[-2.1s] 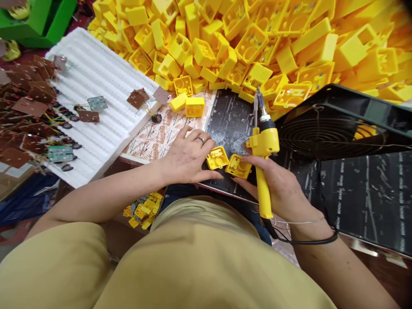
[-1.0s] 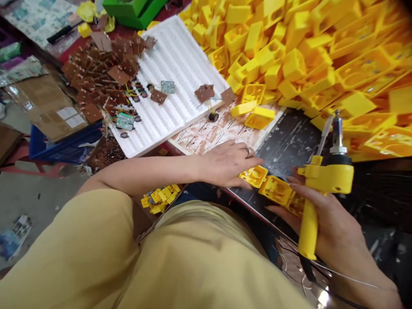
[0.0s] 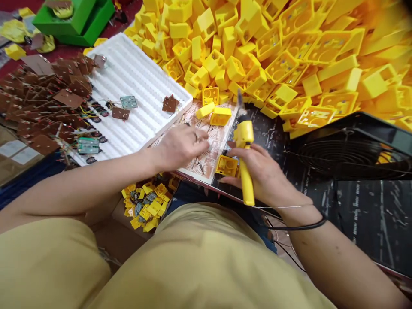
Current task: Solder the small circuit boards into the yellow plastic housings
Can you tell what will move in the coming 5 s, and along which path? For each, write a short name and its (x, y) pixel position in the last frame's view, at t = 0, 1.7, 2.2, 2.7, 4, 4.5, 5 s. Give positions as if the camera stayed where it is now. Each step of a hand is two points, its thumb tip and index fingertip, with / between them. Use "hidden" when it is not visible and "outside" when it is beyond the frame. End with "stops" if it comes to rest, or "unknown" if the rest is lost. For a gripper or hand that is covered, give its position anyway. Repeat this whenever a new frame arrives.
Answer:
yellow soldering gun: (245, 146) hidden (312, 200) (301, 200) (306, 195) (310, 195) (298, 199)
yellow plastic housing: (227, 166) (236, 168) stops

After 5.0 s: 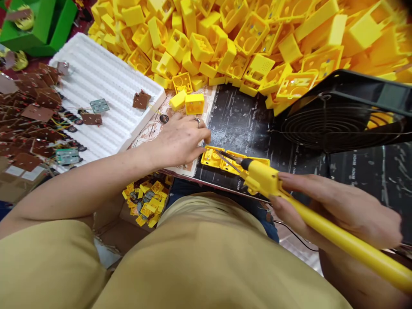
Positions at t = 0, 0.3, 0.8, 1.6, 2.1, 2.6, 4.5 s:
yellow soldering gun: (267, 183) (254, 178) (278, 180) (257, 189) (268, 185) (279, 181) (283, 157)
yellow plastic housing: (259, 163) (259, 163) (259, 163) (259, 163) (259, 163) (259, 163) (253, 171)
small brown circuit board: (141, 100) (141, 100) (141, 100) (141, 100) (141, 100) (141, 100) (132, 93)
left hand: (204, 149)/(205, 145) (204, 147)/(202, 147) (201, 152)/(199, 155) (202, 155)/(198, 159) (206, 162)/(202, 155) (206, 149)/(204, 153) (144, 84)/(139, 86)
right hand: (272, 196)/(277, 179) (254, 189)/(257, 172) (282, 190)/(288, 171) (264, 208)/(275, 210) unknown

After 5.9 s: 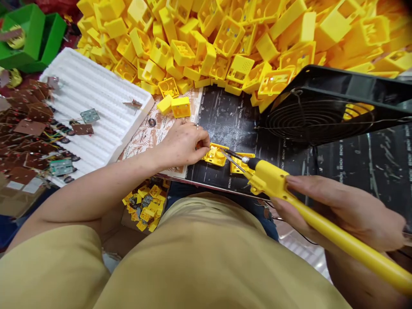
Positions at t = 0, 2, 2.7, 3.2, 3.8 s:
yellow soldering gun: hidden (266, 186) hidden hidden (267, 150)
yellow plastic housing: (216, 155) (216, 154) (218, 155) (219, 155) (190, 167)
left hand: (203, 148)/(203, 150) (202, 155)/(201, 159) (203, 154)/(202, 157) (203, 154)/(200, 155) (194, 175)/(202, 158)

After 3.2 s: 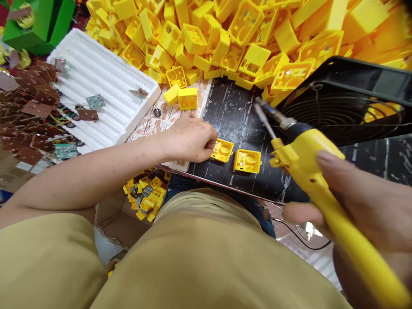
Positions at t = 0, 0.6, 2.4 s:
yellow soldering gun: hidden (273, 147) (279, 177)
yellow plastic housing: (222, 150) (191, 160) (187, 156)
yellow plastic housing: (248, 161) (238, 160) (216, 150)
small brown circuit board: (138, 93) (138, 93) (203, 133)
left hand: (206, 148)/(203, 149) (195, 169)/(205, 152) (206, 142)/(205, 145)

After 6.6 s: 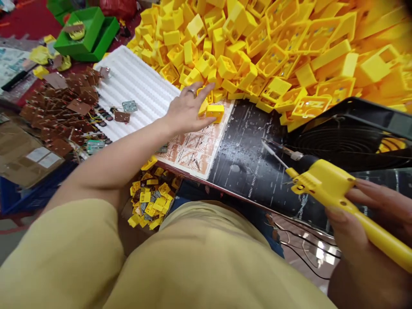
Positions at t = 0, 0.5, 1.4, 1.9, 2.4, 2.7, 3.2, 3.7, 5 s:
yellow soldering gun: hidden (342, 160) (306, 166) (281, 156) (277, 149) (257, 145) (265, 148) (259, 139) (220, 149)
yellow plastic housing: (206, 94) (237, 144) (237, 159) (237, 159) (237, 159) (236, 161) (237, 164) (237, 164) hidden
yellow plastic housing: (215, 112) (251, 171) (251, 171) (263, 171) (263, 168) (255, 164) (260, 170) (258, 169) (271, 171)
yellow plastic housing: (202, 107) (221, 154) (218, 155) (216, 155) (209, 158) (213, 161) (210, 160) stops
small green circuit board: (129, 106) (129, 106) (129, 106) (129, 106) (129, 106) (129, 106) (129, 106) (116, 91) (129, 125)
left hand: (214, 120)/(210, 93) (235, 171)/(241, 141) (227, 164)/(236, 134) (208, 162)/(222, 149) (202, 165)/(225, 158) (212, 168)/(214, 143) (121, 108)/(116, 101) (117, 83)/(106, 92) (103, 57)/(72, 28)

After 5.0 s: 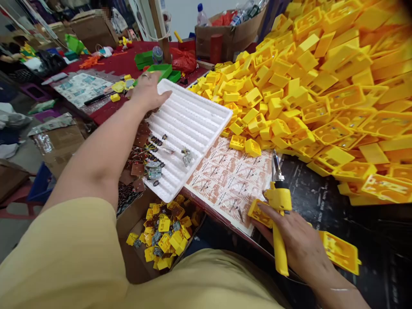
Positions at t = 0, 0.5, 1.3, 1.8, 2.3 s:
yellow soldering gun: (279, 208) (279, 208) (282, 207) (286, 206) (299, 204)
yellow plastic housing: (260, 213) (260, 211) (263, 213) (266, 211) (268, 210)
white ridged foam tray: (183, 133) (182, 125) (177, 107) stops
small green circuit board: (187, 159) (187, 159) (187, 159) (187, 159) (229, 114)
small brown circuit board: hidden hidden (187, 122) (218, 143) (237, 170)
right hand: (259, 220)/(259, 205) (259, 218)/(258, 204) (263, 220)/(261, 203) (266, 220)/(266, 203) (269, 218)/(277, 201)

